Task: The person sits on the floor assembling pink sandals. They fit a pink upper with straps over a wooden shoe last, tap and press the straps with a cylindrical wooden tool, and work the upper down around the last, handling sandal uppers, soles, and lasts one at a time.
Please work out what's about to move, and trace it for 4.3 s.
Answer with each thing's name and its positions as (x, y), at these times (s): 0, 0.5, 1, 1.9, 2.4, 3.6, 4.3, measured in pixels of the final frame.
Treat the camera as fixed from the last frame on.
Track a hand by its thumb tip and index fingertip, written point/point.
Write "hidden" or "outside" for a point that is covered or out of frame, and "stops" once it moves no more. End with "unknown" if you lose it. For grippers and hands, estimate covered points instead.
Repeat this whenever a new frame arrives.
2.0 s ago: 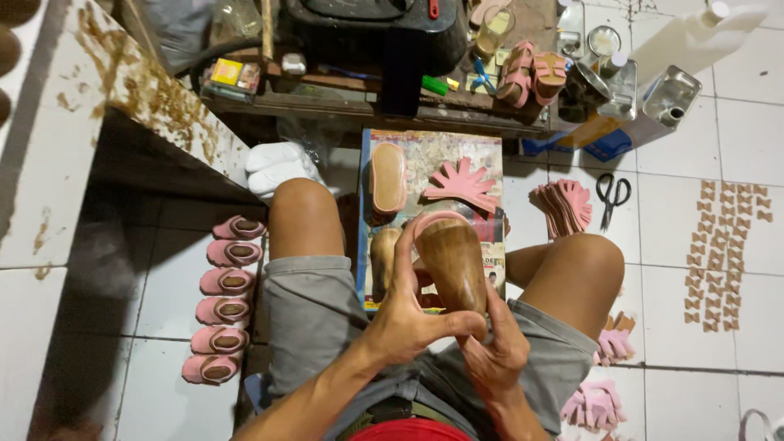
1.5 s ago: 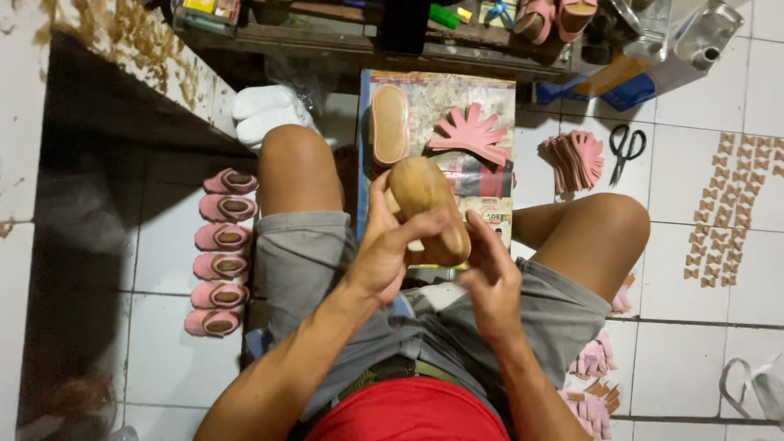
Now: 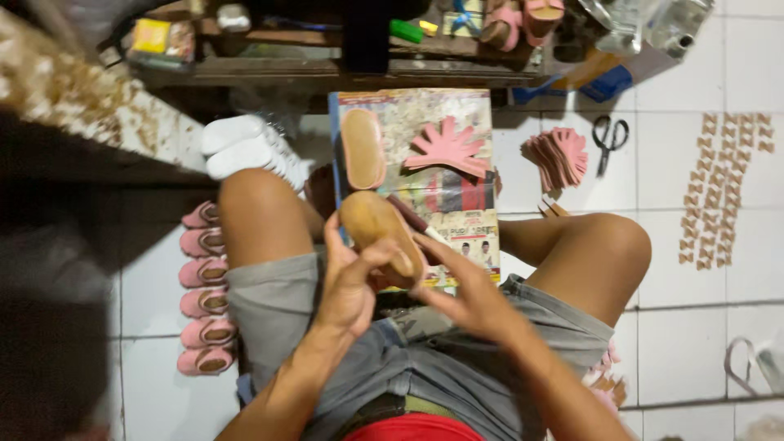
wooden shoe last with insole: (381, 235) (459, 243) (462, 146) (447, 363) outside outside outside
pink fan-shaped sandal upper: (446, 149) (451, 128) (538, 48) (457, 316) (441, 404) (418, 418) (415, 424)
left hand: (390, 252)/(358, 207) (484, 271)/(453, 202) (493, 141)/(454, 104) (455, 411)/(468, 325) outside/(440, 379) outside/(409, 406) outside/(407, 411)
right hand: (420, 288)/(424, 236) (441, 155)/(443, 134) (529, 64)/(519, 61) (465, 329)/(481, 255) (449, 422)/(431, 368) outside/(405, 395) outside/(396, 400)

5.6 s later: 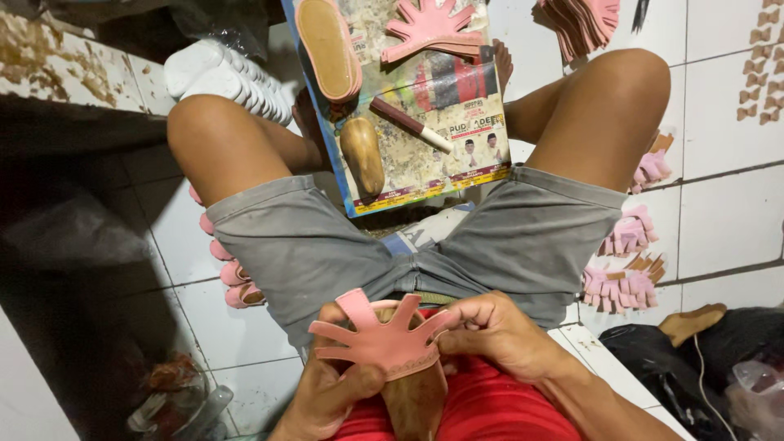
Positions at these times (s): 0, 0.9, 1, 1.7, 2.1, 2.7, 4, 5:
wooden shoe last with insole: (408, 382) (390, 398) (387, 403) (425, 396) (447, 387) (434, 347) (477, 391) (410, 385)
pink fan-shaped sandal upper: (385, 342) (362, 365) (362, 374) (418, 341) (467, 337) (442, 285) (468, 406) (406, 353)
left hand: (381, 376)/(376, 312) (346, 406)/(352, 332) (346, 409)/(352, 358) (407, 384)/(407, 314) (435, 363)/(427, 334) (391, 305)/(408, 291) (437, 384)/(465, 355) (414, 350)/(405, 313)
right hand: (444, 342)/(428, 339) (424, 354)/(417, 351) (418, 362)/(409, 342) (434, 379)/(406, 306) (480, 357)/(446, 305) (455, 303)/(430, 242) (537, 404)/(487, 370) (420, 308)/(417, 291)

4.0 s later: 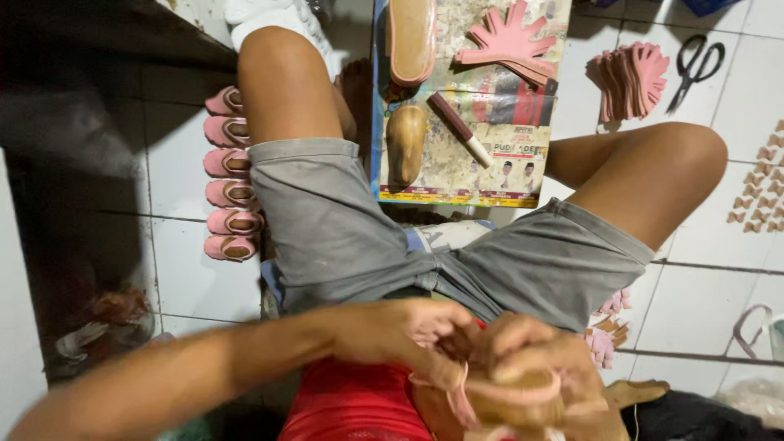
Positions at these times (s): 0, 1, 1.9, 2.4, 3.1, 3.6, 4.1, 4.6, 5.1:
wooden shoe last with insole: (490, 398) (431, 375) (435, 391) (432, 391) (434, 395) (439, 387) (428, 385) (410, 378) (424, 389)
pink fan-shaped sandal upper: (478, 410) (442, 341) (452, 354) (451, 354) (459, 360) (457, 394) (446, 371) (408, 346) (415, 384)
left hand: (453, 382)/(479, 361) (445, 341)/(439, 304) (450, 367)/(439, 315) (448, 366)/(431, 310) (447, 375)/(444, 328) (445, 409)/(443, 356) (444, 387)/(431, 331) (393, 351)/(392, 307) (410, 403)/(419, 349)
right hand: (553, 425)/(504, 381) (479, 301)/(480, 283) (454, 297)/(461, 309) (452, 298)/(457, 308) (474, 336)/(473, 310) (495, 388)/(473, 359) (500, 371)/(459, 337) (456, 323)/(449, 319) (454, 372)/(377, 268)

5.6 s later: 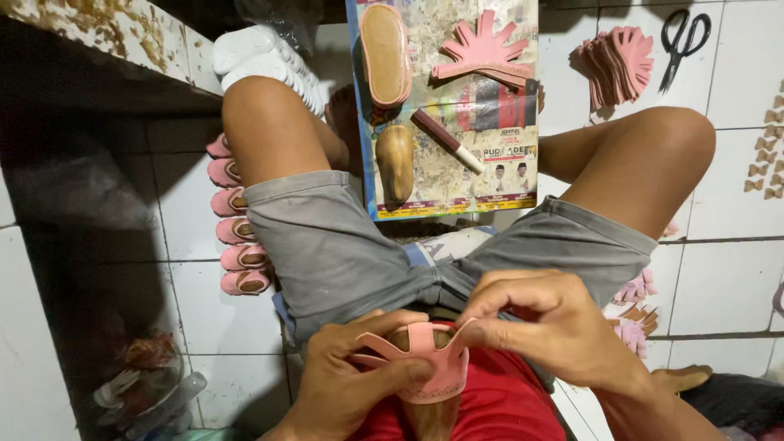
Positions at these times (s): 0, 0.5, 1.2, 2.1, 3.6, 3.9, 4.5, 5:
wooden shoe last with insole: (430, 398) (435, 407) (453, 393) (458, 396) (419, 303) (458, 221) (463, 185) (441, 188)
pink fan-shaped sandal upper: (429, 363) (445, 401) (464, 356) (471, 368) (442, 263) (478, 209) (478, 181) (451, 180)
pink ankle strap piece: hidden hidden hidden hidden hidden hidden (698, 220) (673, 210)
left hand: (422, 373)/(425, 326) (436, 414)/(440, 357) (446, 378)/(432, 334) (438, 347)/(455, 315) (434, 295)/(456, 229) (476, 237)/(485, 177) (493, 196)/(514, 151) (473, 181)/(481, 150)
right hand: (480, 329)/(473, 326) (462, 374)/(417, 310) (480, 364)/(466, 318) (495, 386)/(492, 276) (490, 287)/(504, 225) (607, 244)/(621, 221) (682, 193)/(696, 196) (663, 172)/(658, 179)

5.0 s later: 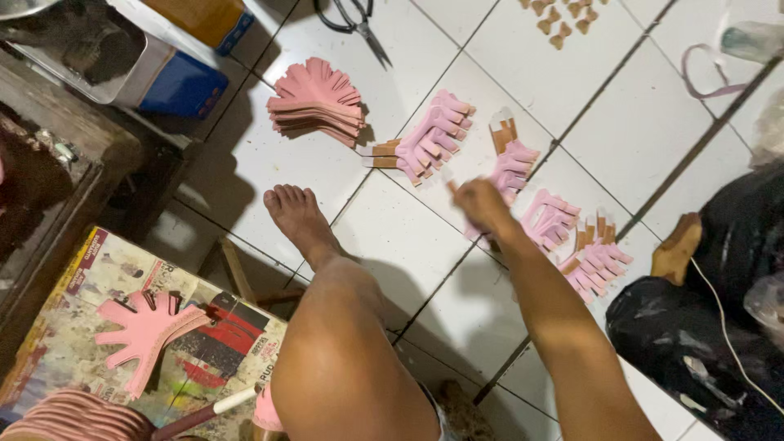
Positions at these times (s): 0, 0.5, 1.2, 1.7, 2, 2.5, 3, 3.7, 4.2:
wooden shoe last with insole: (265, 426) outside outside outside outside outside (252, 437) outside outside
pink fan-shaped sandal upper: (266, 408) (268, 417) outside outside outside outside (255, 423) outside outside
pink ankle strap piece: (475, 208) (514, 387) outside outside outside outside outside outside outside
left hand: (275, 406)/(250, 375) outside outside outside outside outside outside outside outside
right hand: (430, 187)/(436, 191) (650, 376)/(619, 353) outside outside outside outside outside outside outside

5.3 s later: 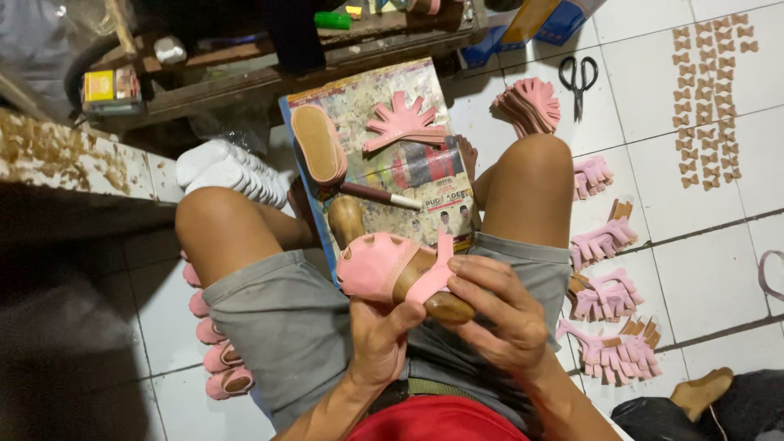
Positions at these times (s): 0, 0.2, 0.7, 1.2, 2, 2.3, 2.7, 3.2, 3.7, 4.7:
wooden shoe last with insole: (407, 277) (407, 279) (404, 278) (414, 254) (346, 236) (274, 264) (281, 265) (285, 267) (306, 293) (328, 294)
pink fan-shaped sandal upper: (374, 266) (375, 268) (370, 269) (380, 239) (359, 224) (270, 290) hidden hidden hidden (332, 304)
pink ankle strap piece: (432, 274) (430, 275) (427, 273) (441, 262) (317, 259) (259, 262) (277, 270) (284, 273) (303, 305) (306, 315)
left hand: (416, 304)/(402, 252) (410, 302)/(402, 258) (398, 298)/(391, 257) (430, 291)/(397, 248) (327, 274)/(317, 260) (274, 273)/(266, 262) (277, 269)/(269, 263) (286, 276)/(274, 270) (300, 323)/(280, 290) (298, 338)/(281, 325)
right hand: (449, 314)/(453, 276) (446, 318)/(451, 277) (429, 324)/(439, 281) (455, 277)/(458, 251) (372, 282)/(375, 242) (279, 265)/(270, 251) (273, 236)/(277, 237) (277, 264)/(285, 249) (300, 316)/(298, 245) (311, 278)/(295, 254)

